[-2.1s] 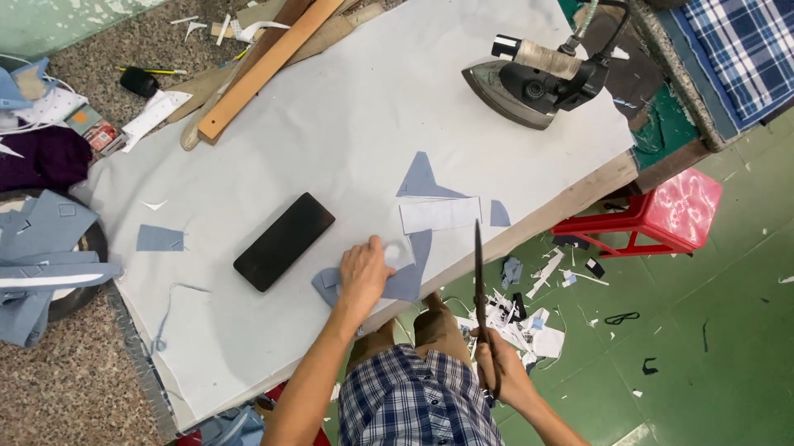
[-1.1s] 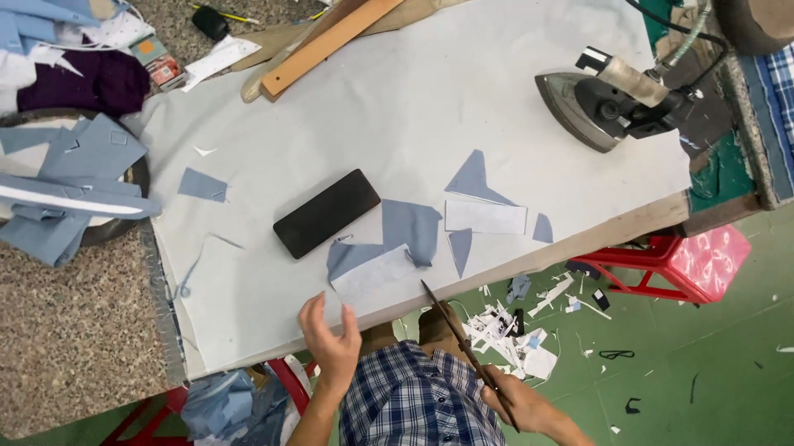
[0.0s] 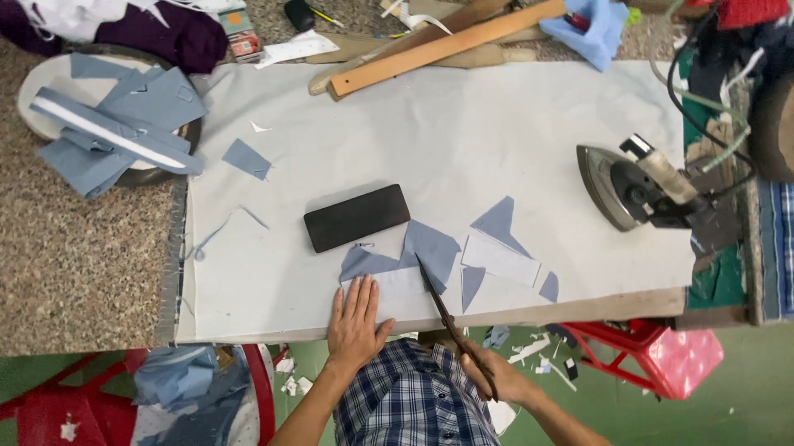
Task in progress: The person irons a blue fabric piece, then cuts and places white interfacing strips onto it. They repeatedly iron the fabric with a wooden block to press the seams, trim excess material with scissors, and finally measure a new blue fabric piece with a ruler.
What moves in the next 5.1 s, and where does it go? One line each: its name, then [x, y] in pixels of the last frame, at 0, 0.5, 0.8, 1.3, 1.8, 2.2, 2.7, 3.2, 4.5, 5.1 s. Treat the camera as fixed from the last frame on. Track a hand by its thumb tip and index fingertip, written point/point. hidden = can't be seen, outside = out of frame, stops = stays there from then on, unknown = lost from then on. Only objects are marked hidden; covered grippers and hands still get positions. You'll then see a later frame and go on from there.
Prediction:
large black tailor scissors: [452, 326] [497, 266] [471, 255] [462, 253] [441, 256] [423, 258] [518, 229] [584, 259] [548, 166] [548, 166]
white interfacing strip on blue backing: [391, 291] [383, 290] [382, 286] [381, 285] [378, 284] [379, 285] [394, 280] [522, 281] [286, 387] [178, 397]
irregular gray-blue fabric piece: [413, 253] [413, 253] [413, 253] [413, 253] [413, 253] [413, 253] [413, 253] [413, 253] [414, 242] [355, 255]
wide triangular gray-blue scrap: [499, 223] [499, 223] [499, 223] [499, 223] [499, 223] [499, 223] [499, 223] [499, 223] [464, 214] hidden
left hand: [394, 319]/[376, 283] [412, 305]/[371, 298] [427, 292]/[381, 296] [428, 289]/[381, 294] [425, 289]/[379, 295] [426, 290]/[381, 293] [398, 290]/[377, 277] [529, 290]/[514, 297] [276, 394]/[283, 383] [187, 421]/[195, 415]
right hand: [461, 361]/[453, 363] [529, 279]/[528, 283] [501, 265]/[501, 266] [491, 266]/[489, 263] [466, 272]/[473, 268] [445, 273]/[455, 266] [533, 264]/[529, 250] [594, 296]/[586, 281] [437, 247]/[453, 221] [370, 272]/[366, 258]

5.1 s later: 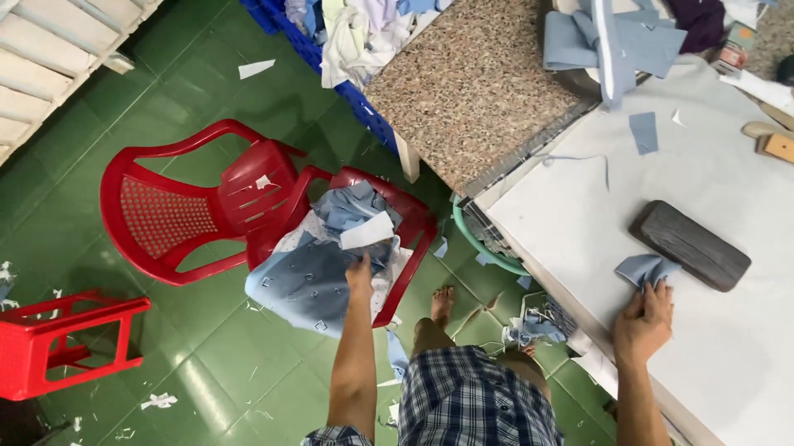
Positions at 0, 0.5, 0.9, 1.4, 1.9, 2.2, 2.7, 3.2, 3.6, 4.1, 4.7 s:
irregular gray-blue fabric piece: [646, 270] [541, 341] hidden hidden hidden hidden hidden hidden hidden hidden hidden
light blue fabric piece: outside outside outside outside outside outside [757, 331] [757, 339] [770, 329] outside [750, 320]
left hand: [367, 250]/[367, 252] [383, 258]/[377, 251] [661, 273]/[663, 236] outside [758, 287]/[737, 237] outside/[785, 207] [712, 284]/[717, 249] [724, 316]/[711, 306] [774, 286]/[759, 280] outside [667, 274]/[695, 273]
right hand: [642, 293]/[646, 281] [541, 367]/[538, 352] [636, 399]/[636, 384] outside outside outside outside outside [787, 314]/outside outside outside

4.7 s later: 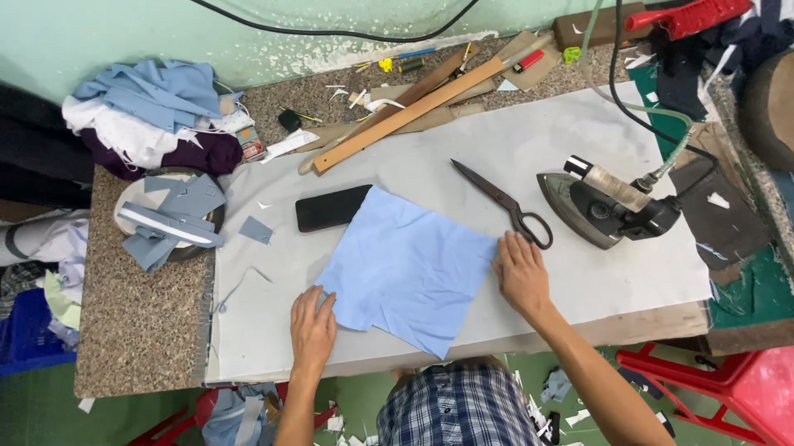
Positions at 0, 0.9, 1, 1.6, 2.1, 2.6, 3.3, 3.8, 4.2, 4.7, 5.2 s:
light blue fabric piece: [407, 269] [429, 270] [426, 271] [427, 259] [422, 255] [431, 258] stops
light wooden ruler: [408, 115] [408, 115] [408, 115] [408, 115] [410, 112] [519, 91] [385, 307] [393, 300] stops
left hand: [326, 309]/[334, 294] [375, 296]/[361, 274] [381, 293]/[365, 269] [399, 259]/[383, 236] [401, 253]/[378, 224] [378, 253]/[348, 231] [379, 330]/[373, 306] [388, 324]/[384, 304] stops
right hand: [493, 262]/[499, 239] [480, 317]/[485, 285] [481, 302]/[488, 271] [420, 227]/[426, 203] [381, 140]/[370, 126] [457, 115]/[456, 116] [455, 343]/[450, 310] [465, 324]/[466, 297] stops

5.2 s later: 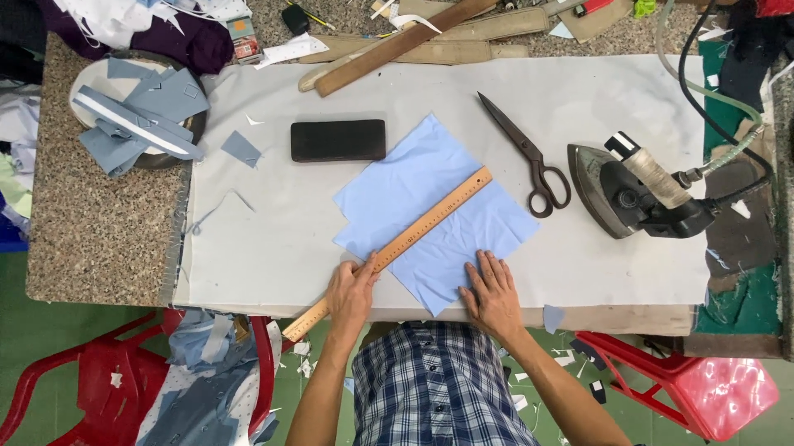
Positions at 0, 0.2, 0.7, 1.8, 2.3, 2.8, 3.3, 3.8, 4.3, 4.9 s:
light wooden ruler: [388, 254] [389, 254] [340, 249] [448, 261] [456, 259] [425, 236] [302, 161] [358, 244] [497, 249] [465, 278]
left hand: [377, 275]/[376, 256] [377, 275]/[376, 256] [330, 272]/[324, 254] [440, 264]/[432, 271] [431, 250]/[413, 217] [431, 256]/[405, 230] [308, 150]/[305, 149] [324, 236]/[334, 237] [468, 266]/[474, 268] [446, 288]/[449, 284]
right hand: [461, 288]/[466, 264] [461, 288]/[466, 264] [461, 286]/[465, 263] [501, 343]/[507, 318] [498, 337]/[503, 319] [490, 333]/[494, 314] [529, 274]/[535, 259] [651, 173]/[642, 139] [695, 138]/[689, 103] [686, 127]/[691, 99]

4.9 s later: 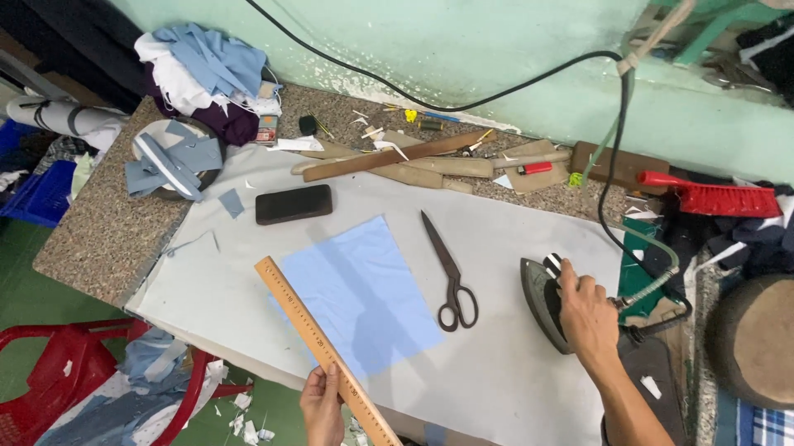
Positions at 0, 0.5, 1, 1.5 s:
light wooden ruler: [329, 358] [275, 272] [258, 248] [261, 249]
dark brown curved wooden ruler: [392, 155] [392, 155] [391, 167] [396, 173]
left hand: [330, 367]/[337, 366] [267, 263]/[273, 267] [258, 251]/[263, 255] [265, 256]/[269, 259]
right hand: [565, 286]/[569, 264] [372, 186]/[372, 175] [367, 160]/[369, 161] [363, 160]/[371, 158]

